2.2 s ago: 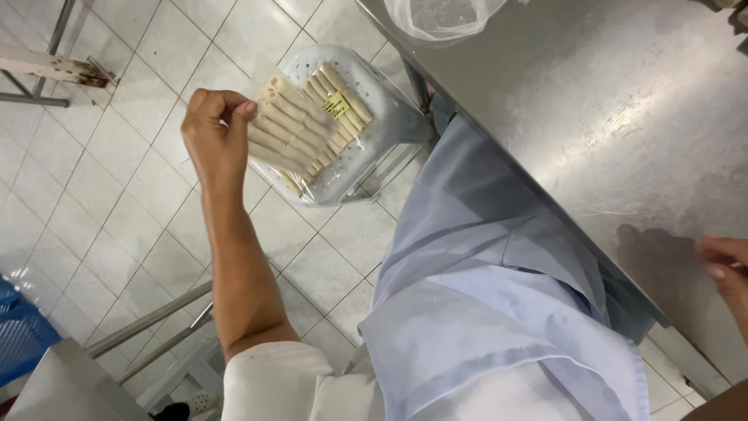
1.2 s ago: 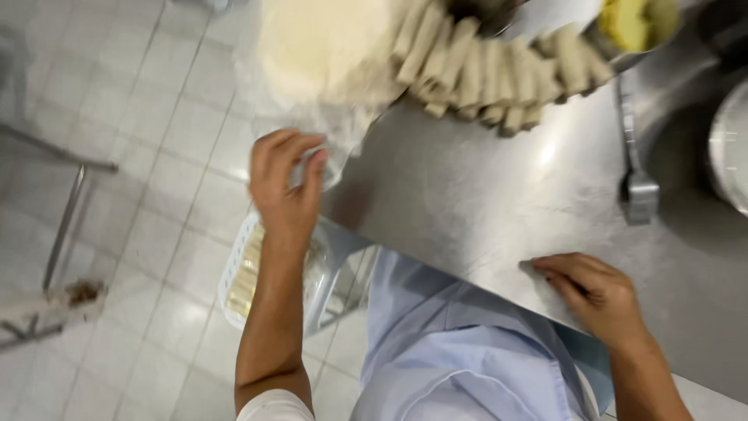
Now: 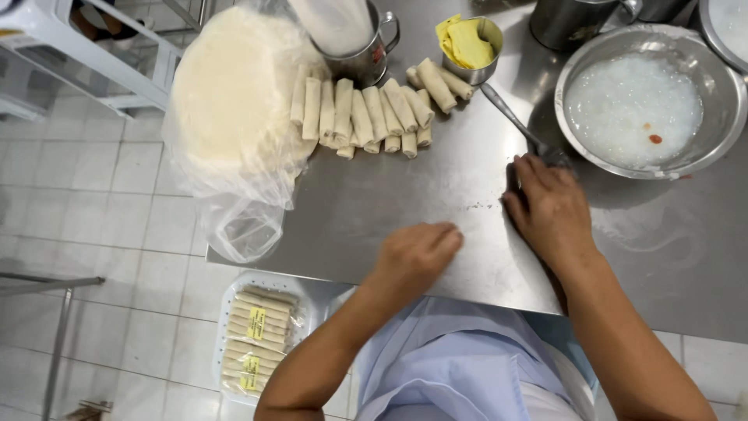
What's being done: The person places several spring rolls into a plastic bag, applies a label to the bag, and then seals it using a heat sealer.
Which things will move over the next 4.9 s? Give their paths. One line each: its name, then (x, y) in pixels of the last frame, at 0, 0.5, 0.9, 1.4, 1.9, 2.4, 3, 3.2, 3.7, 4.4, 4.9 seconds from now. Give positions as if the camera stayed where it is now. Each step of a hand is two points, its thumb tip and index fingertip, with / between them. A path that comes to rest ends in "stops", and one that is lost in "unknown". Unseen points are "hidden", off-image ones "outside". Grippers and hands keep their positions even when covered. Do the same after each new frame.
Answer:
clear plastic bag: (352, 111) (384, 226) (332, 252) (332, 252) (332, 252) (332, 252) (332, 252) (332, 252) (332, 252) (332, 252) (367, 217)
spring roll: hidden hidden (336, 107) (302, 115) (352, 242) (351, 243) (351, 242) (352, 241) (350, 242) (385, 250) (452, 224)
spring roll: hidden hidden (357, 108) (360, 97) (345, 227) (347, 231) (348, 229) (348, 229) (345, 230) (383, 238) (449, 214)
spring roll: hidden hidden hidden hidden (348, 123) (348, 123) (370, 107) (356, 159) (341, 217) (381, 227) hidden
left hand: (459, 241)/(456, 240) (392, 162)/(388, 150) (342, 131)/(319, 118) (299, 136)/(293, 121) (344, 251)/(336, 245) (349, 247)/(343, 228) (343, 247)/(336, 230) (353, 257)/(334, 227) (358, 256)/(325, 199) (386, 298)/(348, 234) (418, 298)/(422, 264)
right hand: (508, 193)/(514, 158) (470, 218)/(477, 211) (361, 153)/(349, 123) (359, 118)/(371, 99) (370, 220)/(350, 214) (358, 252)/(351, 228) (384, 113)/(378, 102) (377, 170)/(374, 167) (357, 211)/(341, 207) (393, 263)/(370, 217) (455, 233)/(442, 188)

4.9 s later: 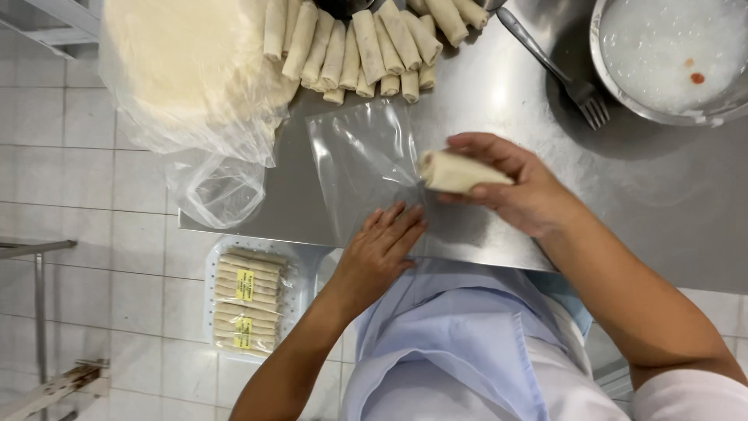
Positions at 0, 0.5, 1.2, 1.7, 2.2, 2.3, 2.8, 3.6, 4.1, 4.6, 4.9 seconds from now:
clear plastic bag: (372, 175) (391, 182) (418, 183) (442, 169) (468, 166) (484, 198) (496, 225) (512, 198) (546, 199) (541, 181) (541, 181)
spring roll: (465, 180) (416, 167) (494, 286) (476, 209) (469, 192) (445, 220) (451, 221) (464, 170) (480, 191) (473, 193) (473, 193)
spring roll: (463, 168) (420, 159) (488, 268) (471, 240) (455, 212) (451, 205) (455, 209) (478, 162) (487, 177) (478, 178) (478, 178)
spring roll: hidden hidden (479, 257) (467, 226) (456, 196) (452, 187) (460, 194) (485, 149) (491, 163) (482, 164) (482, 164)
spring roll: hidden hidden hidden hidden hidden hidden hidden hidden hidden (317, 42) (303, 56)
left hand: (422, 260)/(428, 224) (393, 274)/(397, 257) (440, 233)/(435, 238) (516, 234)/(501, 247) (555, 266)/(535, 261) (573, 301)/(563, 302) (468, 152)/(452, 136) (529, 265)/(515, 270) (447, 189)/(455, 154) (323, 70)/(297, 40) (315, 91)/(306, 67)
right hand: (469, 191)/(453, 138) (418, 178)/(411, 145) (490, 300)/(460, 246) (473, 249)/(483, 233) (460, 211)/(467, 164) (442, 231)/(436, 194) (450, 238)/(455, 180) (487, 202)/(486, 143) (506, 210)/(485, 156) outside (416, 90)/(399, 56)

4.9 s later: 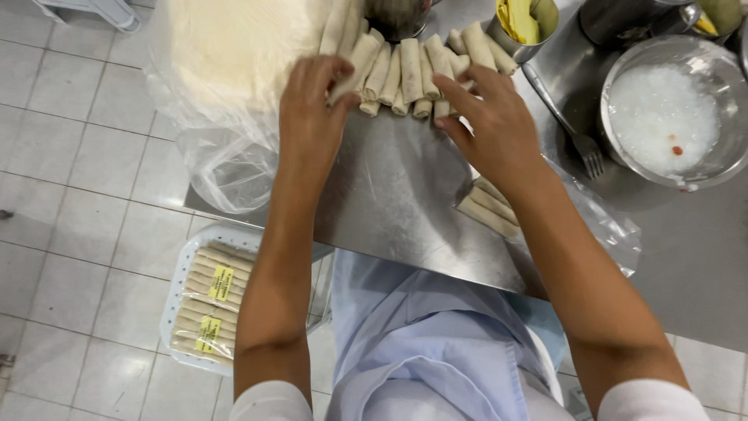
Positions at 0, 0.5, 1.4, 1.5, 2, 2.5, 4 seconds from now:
clear plastic bag: (561, 216) (561, 216) (561, 216) (561, 216) (561, 216) (561, 216) (521, 258)
spring roll: (486, 219) (486, 219) (486, 219) (486, 219) (486, 219) hidden (448, 273)
spring roll: (493, 205) (493, 205) (493, 205) (493, 205) (493, 205) hidden (450, 259)
spring roll: (497, 192) (497, 192) (497, 192) (497, 192) (497, 192) hidden (461, 243)
spring roll: (355, 67) (396, 221) (392, 219) (393, 218) (391, 219) (390, 219) (501, 266)
spring roll: hidden (450, 69) (394, 204) (395, 204) (393, 204) (391, 203) (496, 251)
spring roll: hidden hidden hidden hidden (427, 75) (392, 186) (498, 239)
left hand: (358, 100)/(357, 77) (378, 225)/(381, 215) (376, 219)/(374, 201) (376, 218)/(374, 201) (377, 221)/(374, 201) (391, 234)/(366, 172) (430, 273)/(449, 242)
right hand: (447, 117)/(441, 84) (459, 112)/(453, 84) (451, 104)/(465, 81) (468, 86)/(479, 69) (417, 88)/(433, 79) (406, 189)/(390, 176) (498, 277)/(497, 245)

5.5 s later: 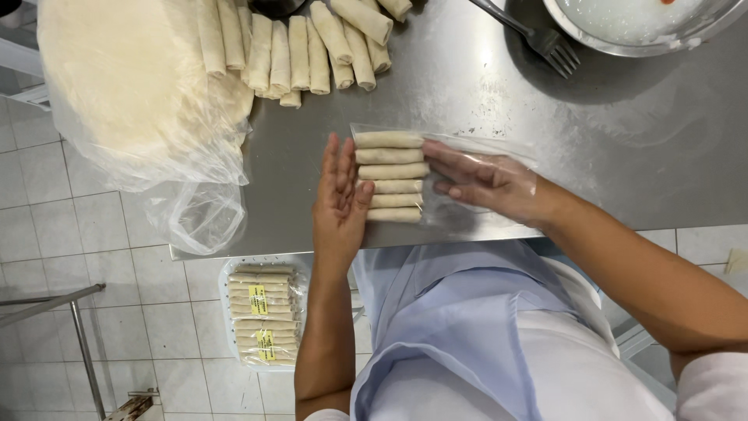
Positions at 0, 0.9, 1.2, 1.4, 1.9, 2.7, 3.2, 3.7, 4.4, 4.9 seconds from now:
clear plastic bag: (442, 178) (410, 180) (411, 175) (418, 190) (420, 182) (462, 198) (460, 195) (455, 175) (460, 170) (460, 170)
spring roll: (392, 214) (354, 211) hidden hidden hidden (404, 212) (406, 208) (407, 203) (417, 202) (417, 202)
spring roll: (393, 200) (351, 200) hidden hidden hidden (410, 199) (411, 195) stops
spring roll: (394, 186) (351, 186) (365, 191) (375, 190) (394, 188) (415, 186) (417, 181) (412, 174) stops
spring roll: (393, 171) (362, 171) (376, 173) (384, 172) (402, 171) (423, 170) (425, 165) (416, 157) (410, 160) (410, 160)
spring roll: (389, 156) (367, 155) (383, 156) (392, 155) (411, 155) (434, 155) (434, 150) (423, 140) stops
spring roll: (389, 139) (367, 138) (385, 139) (395, 139) (415, 139) (442, 139) (442, 134) (428, 123) stops
spring roll: hidden hidden hidden hidden hidden hidden hidden hidden (261, 39) (288, 152)
spring roll: (362, 18) (362, 18) (362, 18) (362, 18) (362, 18) (362, 18) (362, 18) (362, 18) (362, 18) (338, 24)
left hand: (368, 185)/(326, 140) (437, 240)/(402, 183) (396, 215)/(403, 208) (381, 204)/(379, 174) (362, 186)/(383, 186) (377, 215)/(366, 190) (370, 202)/(371, 191) (373, 208)/(373, 187) (295, 67)/(274, 66) (272, 182)/(266, 165)
right hand: (454, 192)/(430, 147) (462, 203)/(435, 162) (495, 139)/(494, 134) (463, 162)/(492, 168) (462, 203)/(493, 199) (516, 232)/(492, 222) (490, 236)/(469, 222) (488, 195)/(456, 183) (395, 85)/(364, 55) (357, 50)/(336, 13)

